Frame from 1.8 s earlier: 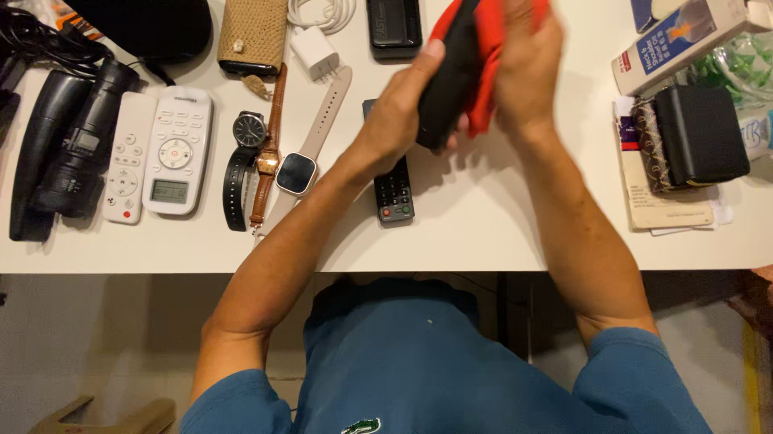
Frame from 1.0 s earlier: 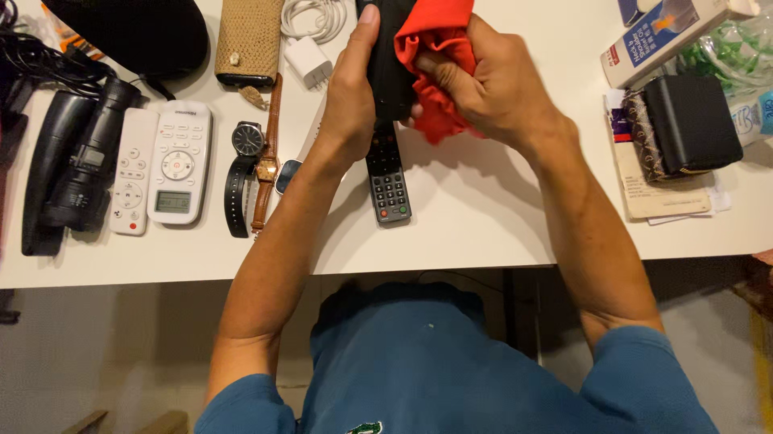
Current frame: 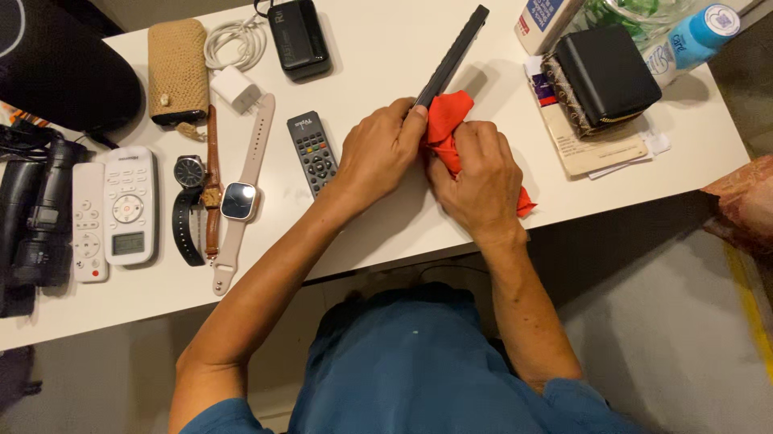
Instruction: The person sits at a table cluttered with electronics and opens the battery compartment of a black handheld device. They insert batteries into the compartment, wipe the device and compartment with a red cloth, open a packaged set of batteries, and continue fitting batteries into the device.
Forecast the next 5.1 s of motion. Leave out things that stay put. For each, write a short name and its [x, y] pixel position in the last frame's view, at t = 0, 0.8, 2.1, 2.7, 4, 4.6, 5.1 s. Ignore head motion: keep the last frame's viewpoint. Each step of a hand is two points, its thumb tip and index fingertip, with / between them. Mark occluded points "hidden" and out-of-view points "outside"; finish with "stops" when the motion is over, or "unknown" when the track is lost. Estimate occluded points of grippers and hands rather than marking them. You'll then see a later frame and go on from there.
large black remote control: [444, 70] [447, 23] [464, 46] [492, 50] stops
red cloth: [453, 133] [450, 134] [443, 152] [397, 163] [356, 164] [363, 172] [367, 175]
small dark remote control: [316, 159] [316, 159] [316, 159] [316, 159] [290, 159] [304, 173] [308, 164]
left hand: [419, 110]/[415, 113] [454, 59]/[429, 28] [461, 71]/[426, 41] [362, 190]/[336, 160] [335, 212]/[309, 171] [336, 209]/[321, 198] [329, 215]/[308, 156]
right hand: [435, 157]/[452, 134] [467, 148]/[461, 124] [459, 160]/[458, 135] [421, 173]/[407, 144] [348, 186]/[357, 153] [355, 189]/[363, 155] [364, 188]/[364, 161]

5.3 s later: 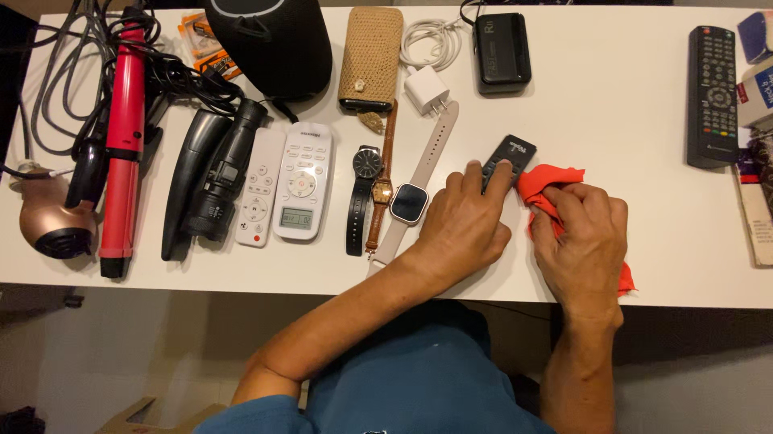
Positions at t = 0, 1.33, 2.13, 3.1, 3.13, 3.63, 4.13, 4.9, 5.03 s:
red cloth: [553, 203] [586, 215] stops
small dark remote control: [499, 172] [481, 147] [480, 165] [408, 85] [409, 84] [396, 86] [410, 69] [431, 50] [434, 50]
left hand: [495, 226]/[502, 162] [490, 188]/[493, 140] [494, 198]/[484, 188] [387, 73]/[419, 43] [386, 71]/[418, 41] [371, 65]/[403, 42] [390, 73]/[409, 48] [408, 69]/[428, 46] [409, 57]/[429, 33]
right hand: [539, 210]/[547, 188] [483, 93]/[495, 71] [452, 110]/[455, 103] [412, 154]/[427, 58] [409, 155]/[422, 57] [401, 155]/[403, 72] [407, 166]/[414, 75] [418, 153]/[443, 79] [412, 146]/[445, 64]

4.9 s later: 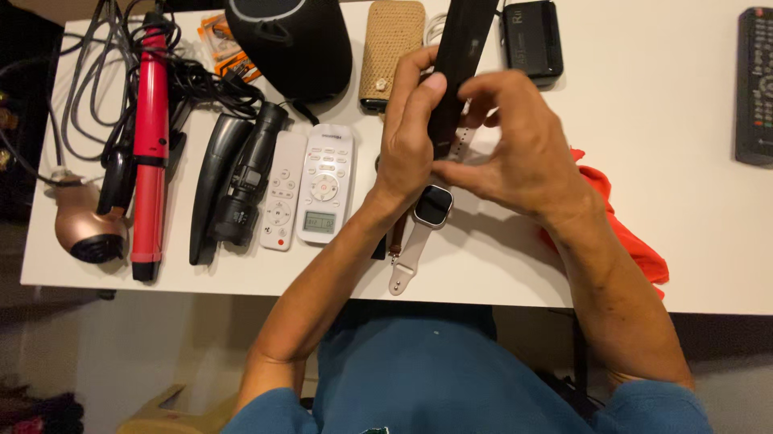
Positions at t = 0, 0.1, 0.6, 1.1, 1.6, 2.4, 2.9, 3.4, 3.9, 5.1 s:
small dark remote control: [457, 66] [460, 68] [461, 53] [454, 70] [496, 67] [502, 68] [494, 60] [493, 58] [503, 74] [462, 60]
left hand: [433, 84]/[452, 61] [434, 74]/[454, 49] [438, 70]/[460, 43] [440, 86]/[451, 64] [466, 103]/[474, 64] [463, 107]/[474, 67] [453, 104]/[463, 67] [446, 101]/[469, 70] [466, 118]/[475, 77] [434, 86]/[461, 63]
right hand: [439, 166]/[468, 96] [434, 160]/[471, 82] [439, 160]/[464, 76] [437, 152]/[459, 92] [503, 97]/[499, 65] [505, 109]/[481, 78] [499, 111]/[478, 73] [500, 112]/[476, 83] [501, 124]/[474, 95] [471, 125]/[494, 64]

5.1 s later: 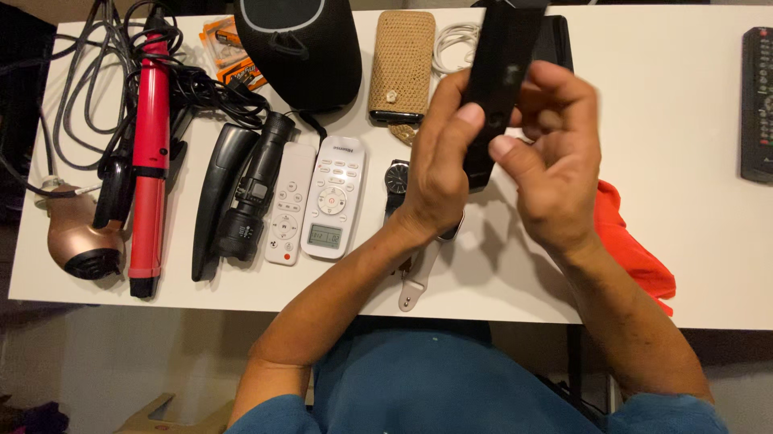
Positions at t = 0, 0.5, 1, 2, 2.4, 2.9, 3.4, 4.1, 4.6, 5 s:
small dark remote control: [498, 84] [480, 86] [494, 83] [479, 95] [460, 84] [498, 108] [518, 114] [514, 111] [505, 119] [490, 121]
black battery cover: hidden hidden hidden hidden hidden hidden hidden hidden [557, 83] [545, 153]
blue and yellow battery: hidden hidden hidden hidden hidden hidden hidden hidden [519, 98] [510, 84]
left hand: [469, 112]/[496, 86] [454, 104]/[484, 82] [465, 107]/[490, 80] [446, 85]/[488, 71] [426, 61]/[468, 62] [484, 88]/[510, 89] [510, 123]/[515, 103] [501, 117]/[510, 112] [500, 113]/[509, 125] [488, 99]/[505, 107]
right hand: [504, 150]/[532, 88] [477, 149]/[489, 102] [486, 152]/[503, 118] [497, 156]/[526, 89] [455, 179]/[505, 70] [533, 128]/[584, 58] [523, 136]/[546, 72] [550, 135]/[540, 78] [589, 121]/[565, 109] [572, 145]/[570, 126]

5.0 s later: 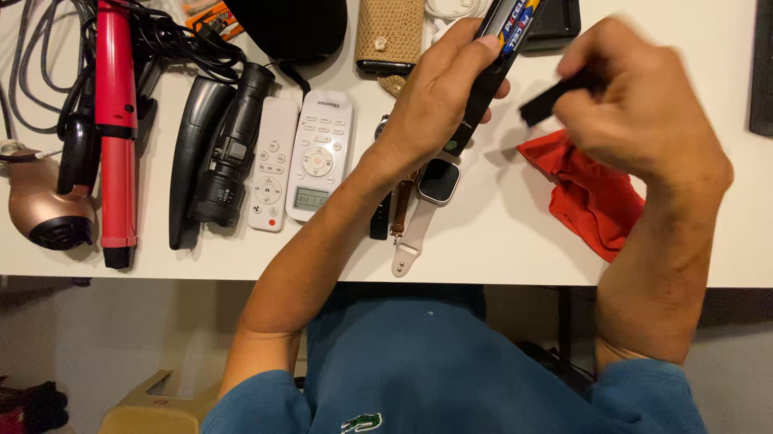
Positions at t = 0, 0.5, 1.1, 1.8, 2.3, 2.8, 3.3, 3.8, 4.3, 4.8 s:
small dark remote control: [489, 66] [488, 70] [505, 70] [512, 67] [507, 70] [489, 68] [500, 60] [508, 39] [498, 40] [511, 20]
black battery cover: [550, 100] [492, 158] [499, 158] stops
blue and yellow battery: [522, 27] [521, 33] [531, 52] hidden hidden [516, 30] [523, 35] [524, 48] [546, 58] [556, 73]
blue and yellow battery: [512, 22] [511, 27] [523, 48] hidden hidden hidden hidden hidden [511, 30] [520, 20]
left hand: [488, 38]/[506, 51] [484, 41]/[502, 59] [502, 64]/[513, 60] [506, 78]/[512, 61] [504, 71]/[510, 56] [484, 51]/[499, 58] [493, 55]/[506, 56] [499, 56]/[506, 42] [483, 51]/[499, 37] [491, 49]/[505, 32]
right hand: [577, 95]/[576, 73] [517, 145]/[510, 126] [549, 76]/[557, 30] [520, 83]/[542, 20] [533, 81]/[531, 22] [513, 74]/[514, 46] [516, 59]/[530, 48] [521, 54]/[539, 39] [564, 68]/[544, 28] [574, 29]/[556, 61]

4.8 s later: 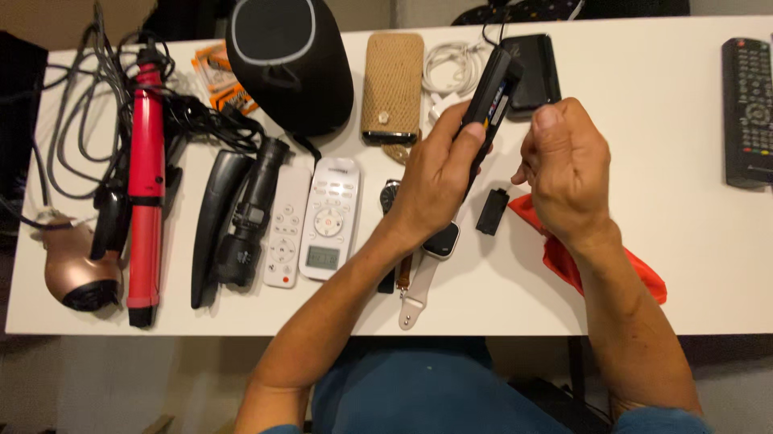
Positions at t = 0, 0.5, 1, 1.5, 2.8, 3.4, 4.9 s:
small dark remote control: [489, 102] [486, 125] [491, 117] [491, 119] [496, 128] [483, 118] [484, 119]
blue and yellow battery: [531, 145] [541, 159] hidden hidden [530, 160] hidden hidden
blue and yellow battery: [496, 102] [496, 109] hidden hidden [501, 134] [499, 115] [501, 166]
left hand: [474, 127]/[485, 109] [469, 122]/[491, 122] [475, 134]/[487, 120] [478, 136]/[490, 125] [481, 143]/[496, 131] [467, 131]/[486, 124] [467, 131]/[484, 116]
right hand: [543, 111]/[531, 134] [492, 135]/[509, 128] [493, 140]/[512, 119] [496, 140]/[512, 121] [503, 143]/[515, 107] [497, 143]/[490, 128] [489, 181]/[501, 158]

